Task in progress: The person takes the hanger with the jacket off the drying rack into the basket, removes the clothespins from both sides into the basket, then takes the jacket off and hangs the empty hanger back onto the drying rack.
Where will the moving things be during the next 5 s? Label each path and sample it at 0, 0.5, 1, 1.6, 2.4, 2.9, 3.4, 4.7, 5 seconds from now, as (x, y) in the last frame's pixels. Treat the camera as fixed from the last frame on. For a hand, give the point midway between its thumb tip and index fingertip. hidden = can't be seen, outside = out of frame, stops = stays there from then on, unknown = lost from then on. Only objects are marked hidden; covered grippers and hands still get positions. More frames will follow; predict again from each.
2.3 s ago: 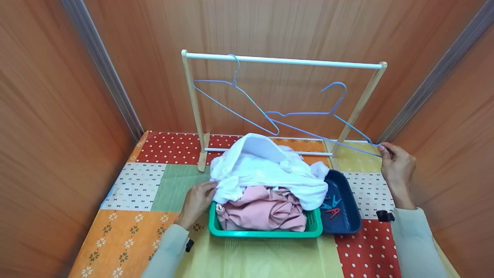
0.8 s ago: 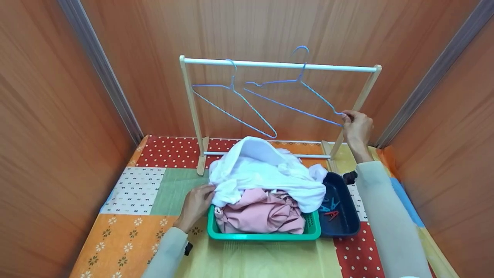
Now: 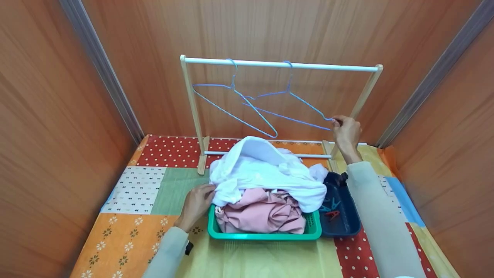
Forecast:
left hand: (212, 189) (212, 189) (212, 190) (208, 185) (205, 183) (227, 190) (250, 217) (216, 175) (214, 172)
right hand: (330, 118) (327, 122) (329, 141) (317, 177) (315, 183) (300, 188) (276, 215) (309, 172) (308, 172)

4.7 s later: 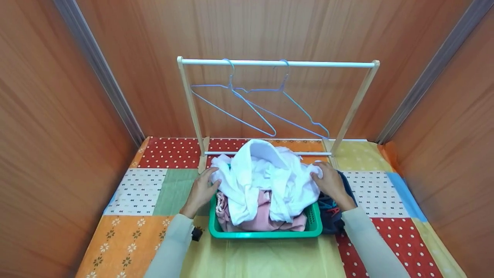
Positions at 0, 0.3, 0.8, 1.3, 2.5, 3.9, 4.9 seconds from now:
white jacket: (266, 177) (266, 177) (266, 177) (266, 177) (266, 188) stops
left hand: (216, 174) (214, 172) (210, 173) (222, 167) (252, 225) (226, 167) (218, 164)
right hand: (309, 169) (308, 170) (311, 171) (300, 164) (276, 218) (286, 161) (294, 156)

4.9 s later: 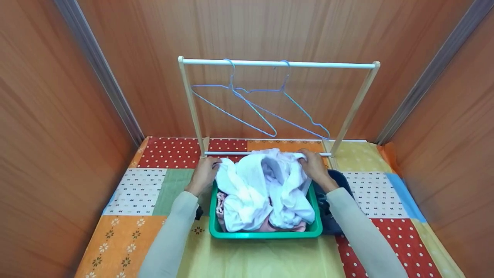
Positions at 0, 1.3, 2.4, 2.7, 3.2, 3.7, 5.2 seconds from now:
left hand: (218, 164) (250, 217) (256, 164) (261, 176) (253, 204) unknown
right hand: (294, 157) (279, 216) (271, 165) (271, 170) (268, 202) (261, 217) (272, 161)

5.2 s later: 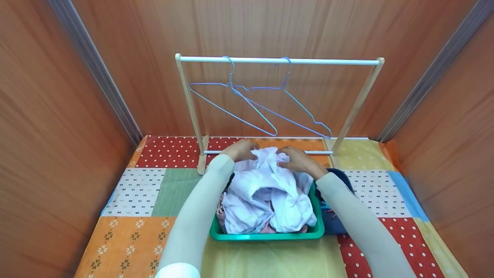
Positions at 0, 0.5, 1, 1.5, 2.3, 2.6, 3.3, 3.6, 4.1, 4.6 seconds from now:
left hand: (256, 155) (256, 160) (254, 165) (254, 157) (254, 148) (254, 149) (251, 178) (252, 198) (256, 228) (252, 220)
right hand: (273, 160) (273, 161) (276, 163) (280, 156) (289, 145) (288, 139) (279, 163) (272, 187) (266, 215) (262, 208)

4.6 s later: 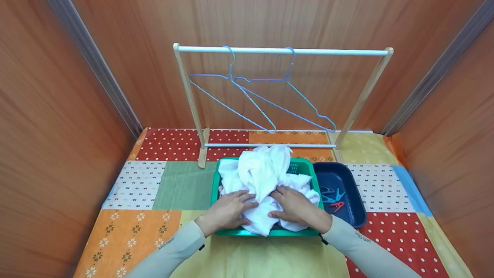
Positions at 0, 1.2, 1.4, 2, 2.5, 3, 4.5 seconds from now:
left hand: (252, 215) (248, 214) (246, 203) (250, 161) (250, 162) (250, 163) (256, 203)
right hand: (263, 203) (270, 204) (273, 194) (267, 160) (261, 154) (258, 158) (274, 196)

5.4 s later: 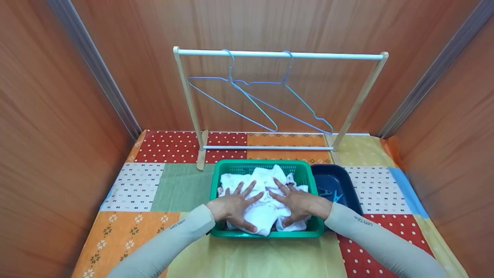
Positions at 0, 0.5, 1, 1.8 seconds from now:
right hand: (270, 209) (268, 205) (272, 197) unknown

